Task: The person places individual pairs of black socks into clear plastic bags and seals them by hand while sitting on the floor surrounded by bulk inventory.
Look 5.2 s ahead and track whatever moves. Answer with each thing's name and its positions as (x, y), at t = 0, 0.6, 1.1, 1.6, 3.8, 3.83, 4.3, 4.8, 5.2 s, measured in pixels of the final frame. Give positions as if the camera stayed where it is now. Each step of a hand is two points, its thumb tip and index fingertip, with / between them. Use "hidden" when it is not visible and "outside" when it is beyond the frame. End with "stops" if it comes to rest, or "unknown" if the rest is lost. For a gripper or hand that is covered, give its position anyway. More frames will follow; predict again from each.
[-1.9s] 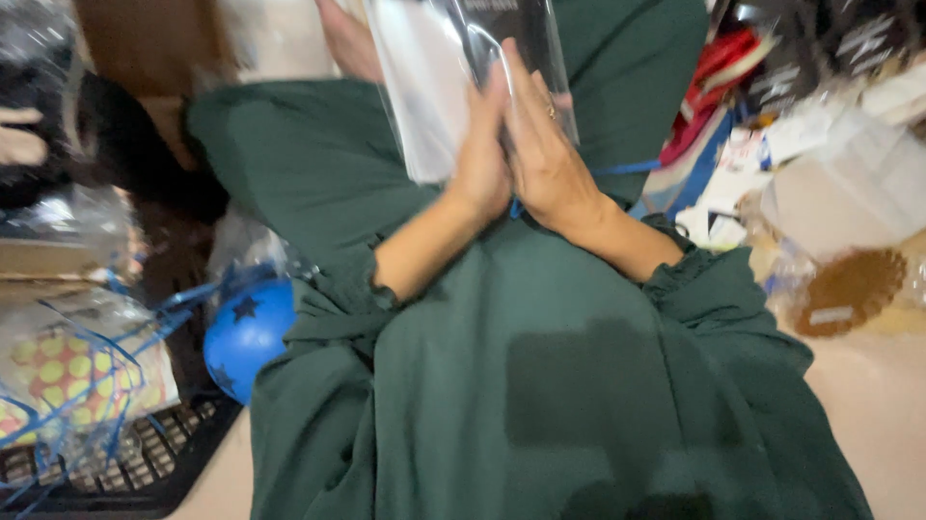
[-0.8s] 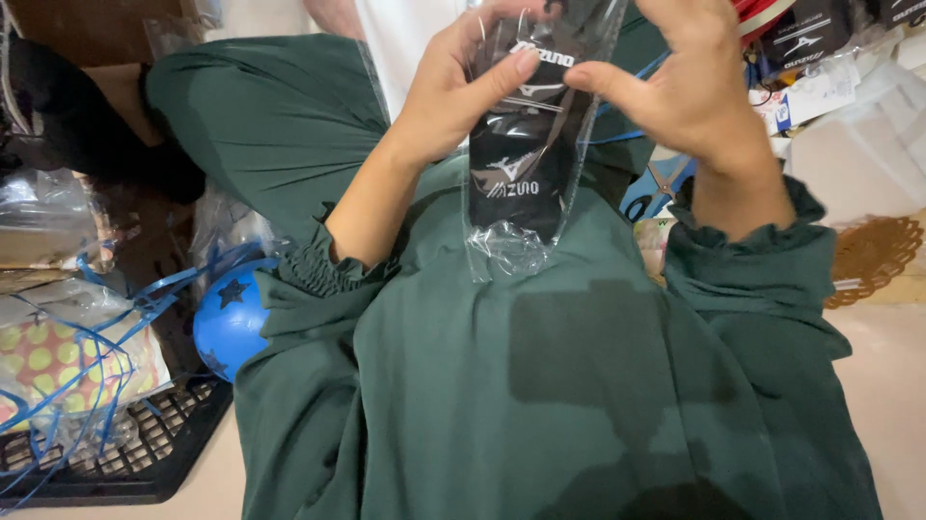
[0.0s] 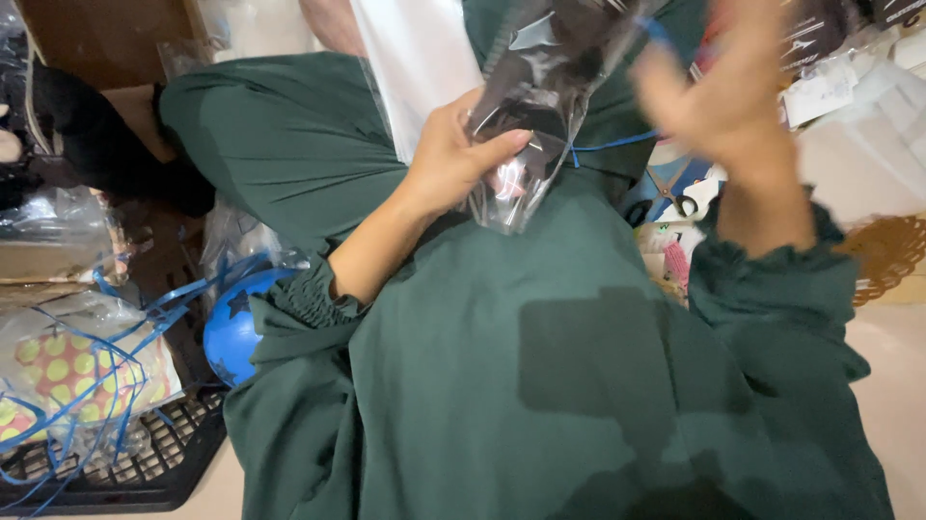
black socks in clear bag: (543, 87) (583, 124) (550, 96) (547, 97) (537, 114) (534, 106) hidden hidden hidden
left hand: (526, 144)/(526, 112) (552, 66)/(597, 23) (494, 7)/(516, 18) (481, 41)/(506, 39) (511, 71)/outside (506, 63)/outside outside (388, 14)/outside (386, 19)/outside
right hand: (617, 111)/(602, 37) (665, 55)/(666, 50) (696, 70)/(708, 63) (667, 106)/(653, 96) outside outside (612, 205)/(610, 195) (601, 159)/(589, 154) outside

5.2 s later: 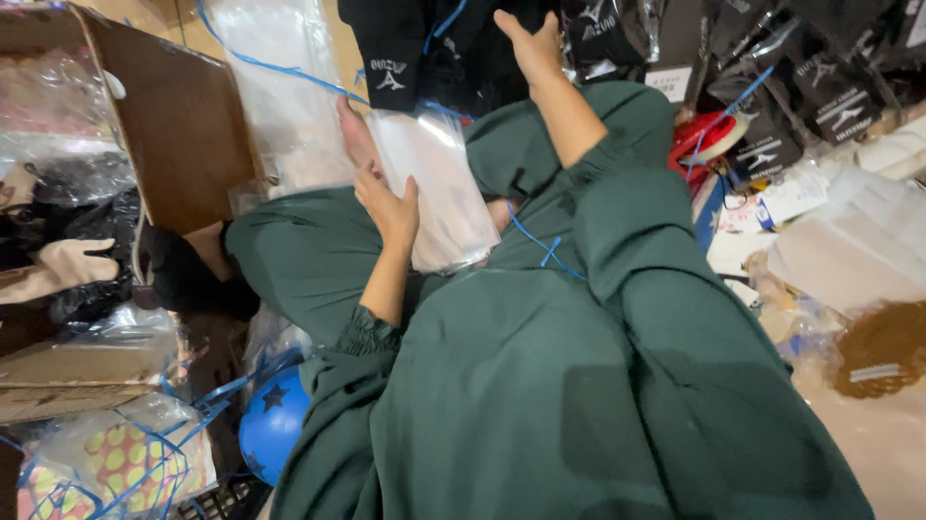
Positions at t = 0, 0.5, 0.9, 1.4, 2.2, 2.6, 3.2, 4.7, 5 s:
green basket of black hooks: hidden hidden hidden hidden (246, 52) (344, 122) (286, 223) (292, 335) (284, 306)
white paper card: hidden hidden hidden hidden hidden (310, 119) (286, 190) (320, 308) (309, 273)
stack of black socks: (388, 51) (388, 51) (367, 22) (367, 29) (360, 26) stops
bundle of black socks: (470, 55) (470, 55) (468, 42) (451, 56) (462, 25) stops
left hand: (408, 181)/(371, 160) (356, 88)/(319, 72) (377, 22)/(329, 14) (381, 48)/(361, 39) (292, 100)/(296, 95) (358, 258)/(346, 238) (306, 348)/(299, 333) (263, 247)/(251, 216) (225, 224)/(218, 204)
right hand: (508, 19)/(555, 9) outside outside (464, 35)/(501, 15) (402, 45)/(405, 7) (330, 138)/(299, 105) (302, 215)/(264, 212) outside (553, 1)/outside

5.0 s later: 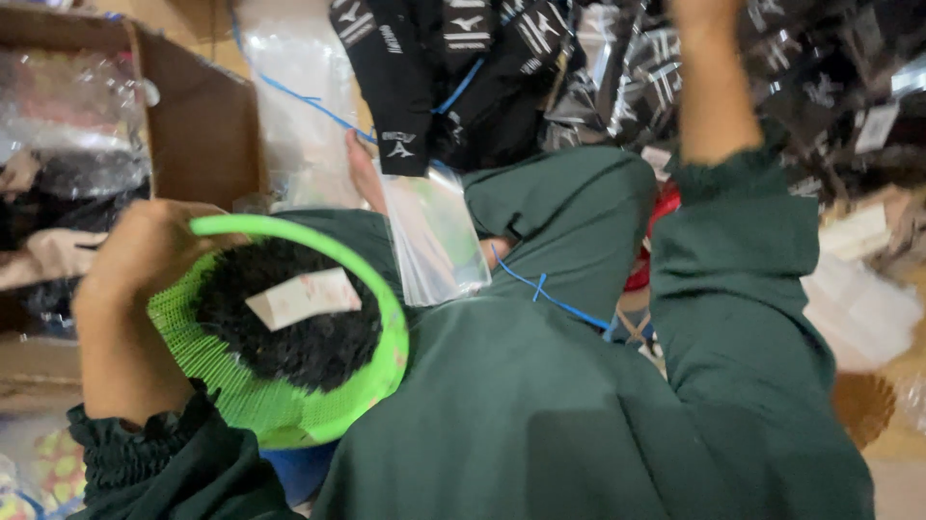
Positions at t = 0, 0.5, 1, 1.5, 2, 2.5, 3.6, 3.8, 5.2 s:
green basket of black hooks: (275, 329) (621, 234) (773, 312) stops
white paper card: (304, 298) (627, 216) (775, 318) stops
stack of black socks: (388, 79) (388, 79) (389, 61) (385, 83) (383, 73) (360, 54) (402, 87) (395, 89) (571, 211)
bundle of black socks: (480, 84) (480, 84) (480, 84) (461, 85) (439, 59) outside (511, 131) (487, 234) (487, 234)
left hand: (232, 248)/(228, 227) (506, 145)/(511, 107) (405, 80)/(356, 76) (391, 69)/(377, 62) (379, 64)/(379, 69) (352, 51)/(367, 50) (395, 67)/(379, 61) (378, 77)/(380, 63) (463, 102)/(452, 85)
right hand: (565, 77)/(564, 37) (750, 299)/(776, 266) (809, 360)/(858, 367) (464, 71)/(481, 16) (419, 20)/(454, 16) outside (539, 115)/(598, 81) (559, 140)/(589, 93) (612, 191)/(646, 163)

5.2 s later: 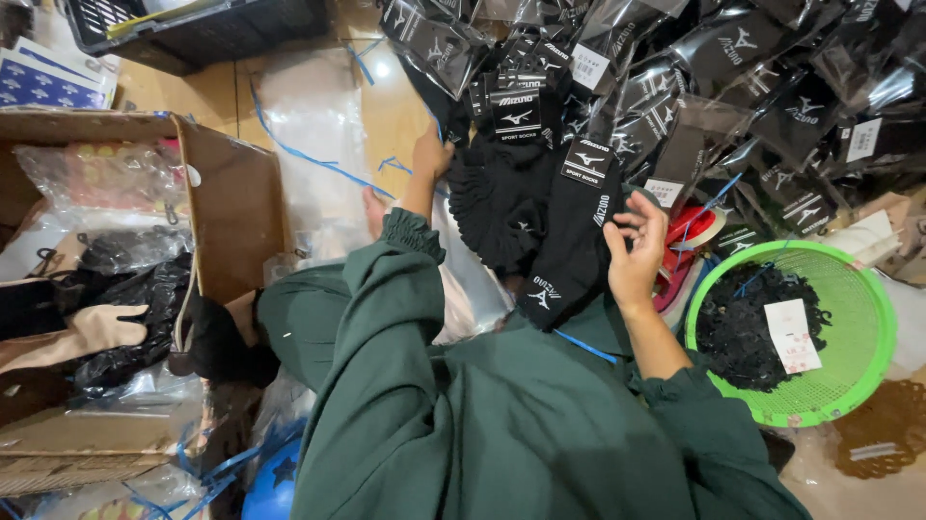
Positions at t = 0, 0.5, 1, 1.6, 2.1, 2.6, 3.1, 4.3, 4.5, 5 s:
pair of black socks: (441, 104) (449, 235) (513, 259) (569, 279) (573, 305) (501, 389) (475, 399) (422, 293) (438, 310) (437, 363)
clear plastic bag: hidden hidden (439, 280) (439, 280) (446, 297) (343, 267) (354, 273) (415, 240) (436, 261) (449, 336)
left hand: (452, 139)/(440, 123) (414, 210)/(417, 184) (426, 299)/(384, 281) (392, 290)/(391, 295) (426, 312)/(429, 316) (307, 311)/(315, 310) (360, 337)/(361, 318) (435, 316)/(465, 285) (444, 332)/(484, 301) (401, 294)/(412, 268)
right hand: (608, 221)/(639, 192) (461, 241)/(440, 214) unknown

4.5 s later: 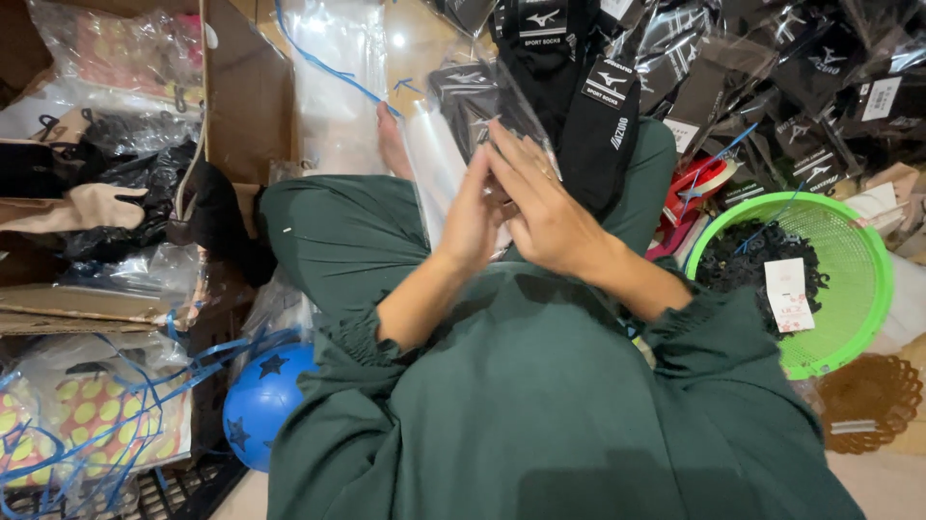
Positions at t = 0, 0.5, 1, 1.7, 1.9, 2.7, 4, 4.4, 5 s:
pair of black socks: (485, 123) (471, 191) (581, 170) (571, 241) (559, 232) (556, 231) (580, 241) hidden hidden
clear plastic bag: (477, 116) (476, 202) (578, 177) (559, 238) (544, 221) (540, 221) (566, 235) hidden hidden
left hand: (485, 153)/(522, 144) (441, 139)/(451, 128) (533, 235)/(538, 200) (544, 188)/(570, 166) (518, 173)/(539, 175) (512, 171)/(531, 174) (581, 206)/(587, 163) (454, 182)/(439, 169) (427, 191)/(418, 181)
right hand: (519, 183)/(483, 144) (489, 298)/(476, 301) (630, 78)/(627, 75) (620, 181)/(613, 166) (645, 184)/(638, 177) (701, 211)/(705, 219) (604, 210)/(645, 151) (676, 119)/(692, 97) (604, 174)/(608, 169)

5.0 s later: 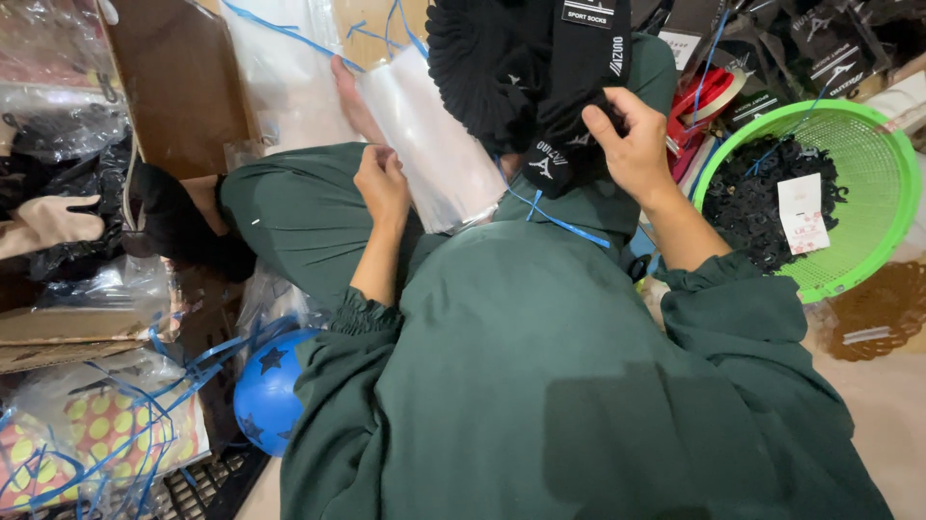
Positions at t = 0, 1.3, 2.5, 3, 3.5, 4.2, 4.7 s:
pair of black socks: (576, 90) (584, 86) (495, 195) (451, 107) (434, 97) (481, 76) (484, 210)
clear plastic bag: (431, 142) (448, 95) (491, 92) (413, 30) (431, 75) (481, 80) (488, 225)
left hand: (395, 158)/(383, 149) (402, 92)/(415, 102) (466, 151)/(497, 29) (410, 109)/(435, 95) (394, 113)/(421, 56) (387, 99)/(421, 86) (491, 166)/(482, 114)
right hand: (582, 117)/(586, 109) (601, 70)/(627, 59) (516, 210)/(513, 138) (466, 189)/(447, 139) (458, 190)/(416, 142) (529, 205)/(529, 199) (498, 154)/(496, 91)

